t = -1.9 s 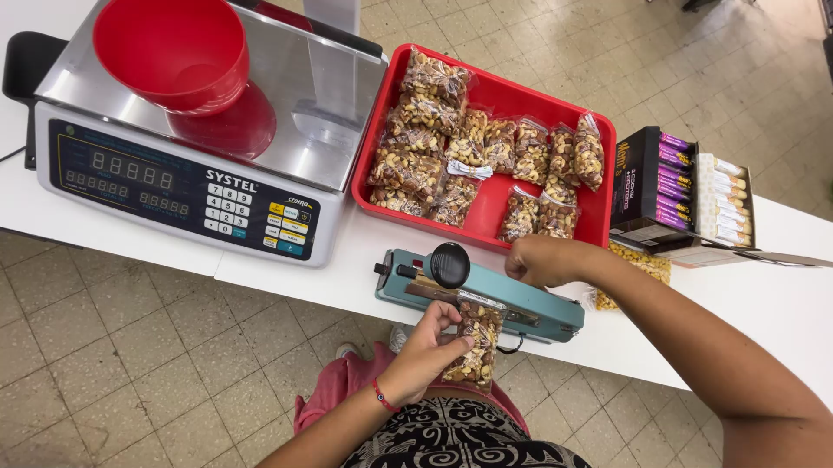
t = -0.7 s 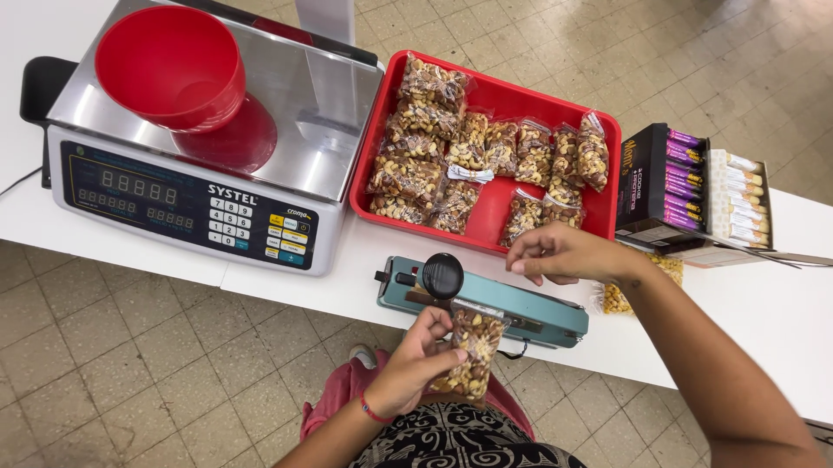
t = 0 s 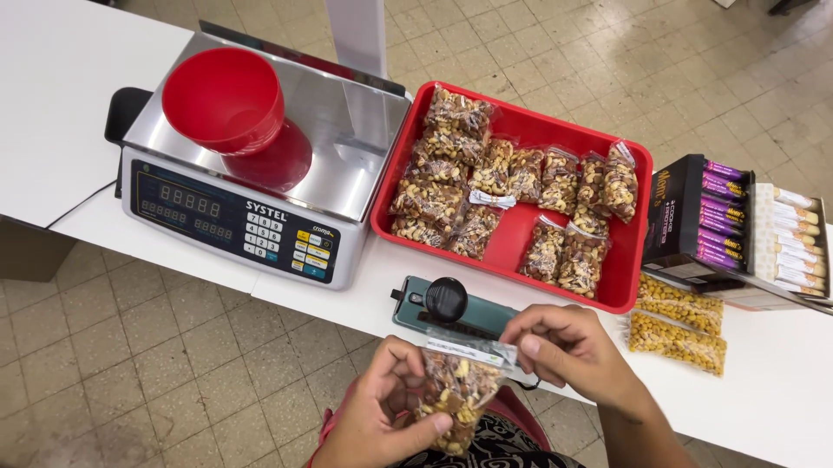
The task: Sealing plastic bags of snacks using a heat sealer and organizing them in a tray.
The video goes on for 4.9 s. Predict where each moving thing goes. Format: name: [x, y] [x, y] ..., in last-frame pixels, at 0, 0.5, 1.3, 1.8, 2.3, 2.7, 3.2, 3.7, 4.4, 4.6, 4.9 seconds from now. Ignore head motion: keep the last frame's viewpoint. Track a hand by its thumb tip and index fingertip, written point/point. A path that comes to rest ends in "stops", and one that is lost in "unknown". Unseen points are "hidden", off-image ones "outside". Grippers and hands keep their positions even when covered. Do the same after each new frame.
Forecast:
clear bag of mixed nuts: [458, 390] [529, 372] [541, 229] [584, 186] [575, 154] [578, 148] [577, 161] stops
left hand: [450, 417]/[420, 380] [519, 392]/[489, 355] [560, 219]/[554, 200] [578, 174]/[584, 156] [520, 168]/[522, 152] [535, 157]/[533, 146] [542, 151]/[538, 154] [493, 202]/[493, 190] [501, 197]/[499, 194] stops
right hand: [524, 341]/[505, 344] [629, 315]/[628, 333] [636, 278]/[619, 282] [572, 218]/[588, 169] [567, 184]/[575, 156] [556, 172]/[561, 156] [528, 206]/[535, 183] [515, 211]/[518, 195] stops

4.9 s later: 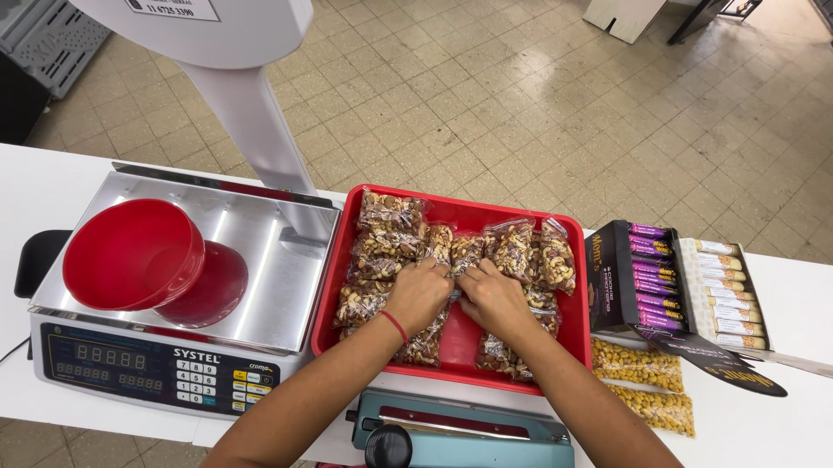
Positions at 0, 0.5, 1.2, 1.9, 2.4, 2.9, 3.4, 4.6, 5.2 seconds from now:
small white paper label: hidden hidden hidden hidden hidden hidden hidden [454, 294] [493, 262]
right hand: [462, 302]/[464, 290] [463, 304]/[467, 293] [464, 304]/[466, 290] [462, 302]/[462, 288] [461, 302]/[459, 289] [461, 303]/[462, 293] [461, 304]/[458, 293] [462, 298]/[462, 292] [517, 266]/[517, 268]

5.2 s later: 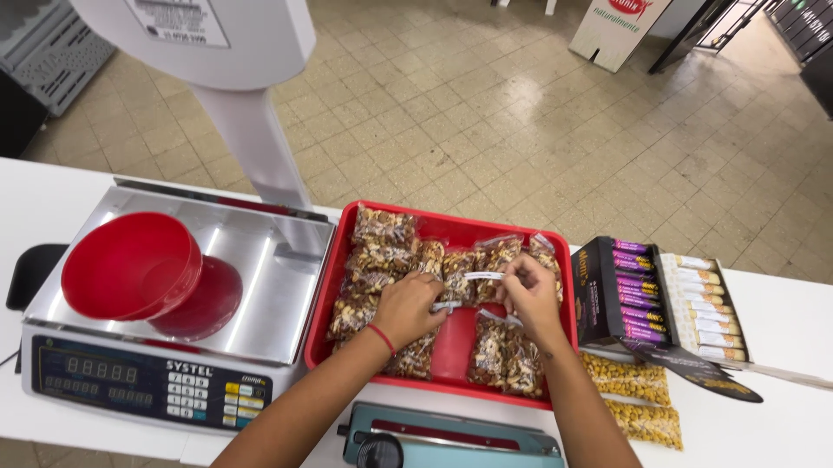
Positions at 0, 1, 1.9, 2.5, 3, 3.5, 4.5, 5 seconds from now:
clear bag of mixed nuts: [457, 270] [475, 271] [461, 298] [499, 276] [463, 368] stops
small white paper label: [483, 276] [531, 251] [509, 323] [506, 311] [482, 367] hidden hidden hidden
left hand: [446, 311]/[439, 299] [482, 257]/[482, 250] [459, 326]/[454, 323] [487, 260]/[495, 265] [461, 354]/[467, 350] [461, 344]/[469, 327] [458, 341]/[461, 337] [454, 341]/[464, 332]
right hand: [506, 279]/[506, 281] [529, 264]/[533, 258] [521, 329]/[521, 331] [519, 307]/[518, 309] [491, 372]/[489, 369] [510, 341]/[511, 338] [485, 347]/[484, 340] [479, 350]/[475, 337]

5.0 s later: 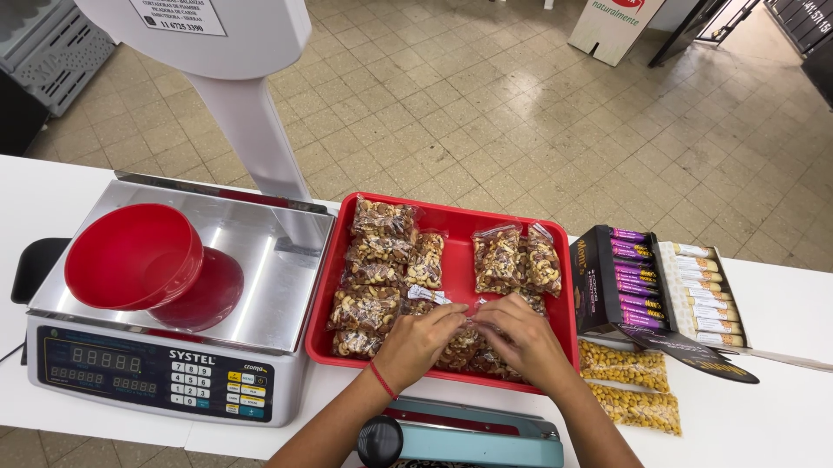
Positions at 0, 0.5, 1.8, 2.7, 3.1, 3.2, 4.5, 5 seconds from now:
right hand: [476, 333]/[472, 320] [482, 329]/[472, 316] [491, 330]/[471, 321] [475, 316]/[473, 314] [477, 312]/[475, 309] [476, 318]/[473, 312] [479, 328]/[480, 323] [478, 332]/[469, 323]

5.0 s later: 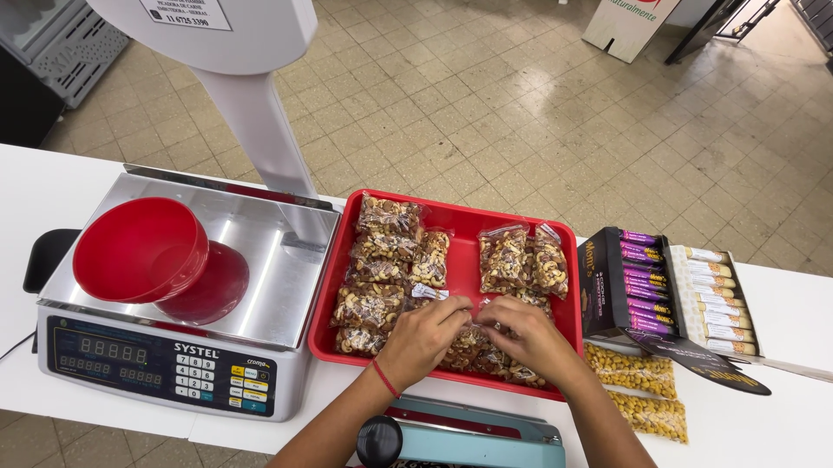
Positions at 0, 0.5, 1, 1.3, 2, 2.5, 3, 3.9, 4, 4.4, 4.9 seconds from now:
clear bag of mixed nuts: [466, 346] [463, 346] [461, 346] [462, 346] [461, 346] [464, 339] [428, 315] outside outside outside outside
small white paper label: [477, 321] [477, 324] [474, 323] [470, 322] [467, 324] hidden hidden outside outside [303, 426] outside
left hand: [462, 323]/[464, 314] [460, 322]/[464, 315] [461, 323]/[461, 317] [459, 324]/[462, 316] [458, 323]/[461, 317] [471, 359]/[471, 293] [439, 318]/[407, 231] outside/[182, 418] outside/[202, 426] outside/[267, 396] outside
right hand: [481, 334]/[473, 325] [481, 338]/[475, 321] [481, 340]/[477, 321] [481, 338]/[478, 329] [479, 337]/[475, 326] [479, 329]/[474, 322] [466, 285]/[460, 279] outside [278, 465]/[273, 453] [312, 416]/[314, 409] [402, 455]/[389, 442]

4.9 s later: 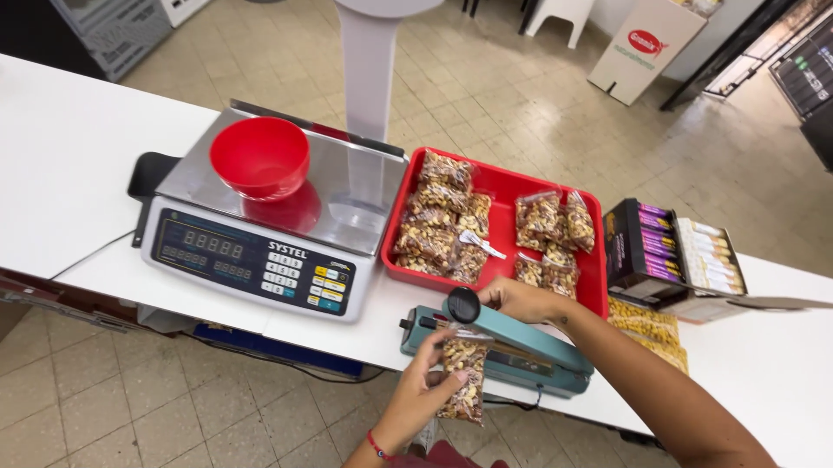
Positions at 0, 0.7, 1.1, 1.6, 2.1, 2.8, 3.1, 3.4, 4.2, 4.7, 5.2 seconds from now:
clear bag of mixed nuts: [463, 377] [492, 386] [489, 387] [488, 390] [486, 393] [487, 389] stops
teal heat sealer: [501, 347] [501, 347] [501, 347] [490, 345] [483, 351] [477, 337] [479, 334] [482, 332] [487, 333] [498, 339] [498, 339]
small white paper label: [472, 335] [506, 347] [506, 348] [505, 351] hidden hidden hidden hidden hidden [497, 349] [498, 348]
left hand: [467, 372]/[459, 332] [496, 378]/[496, 342] [494, 378]/[496, 344] [492, 380]/[494, 345] [491, 381]/[492, 349] [489, 393]/[466, 363] [489, 391]/[466, 365] [489, 390]/[467, 365] stops
right hand: [476, 330]/[461, 325] [504, 342]/[495, 339] [522, 339]/[514, 340] [461, 308]/[430, 287] [439, 314]/[413, 300] [432, 310]/[411, 297] [434, 308]/[413, 295] [436, 306]/[415, 293] [444, 302]/[419, 289] [529, 284]/[505, 306] [572, 301]/[524, 320]

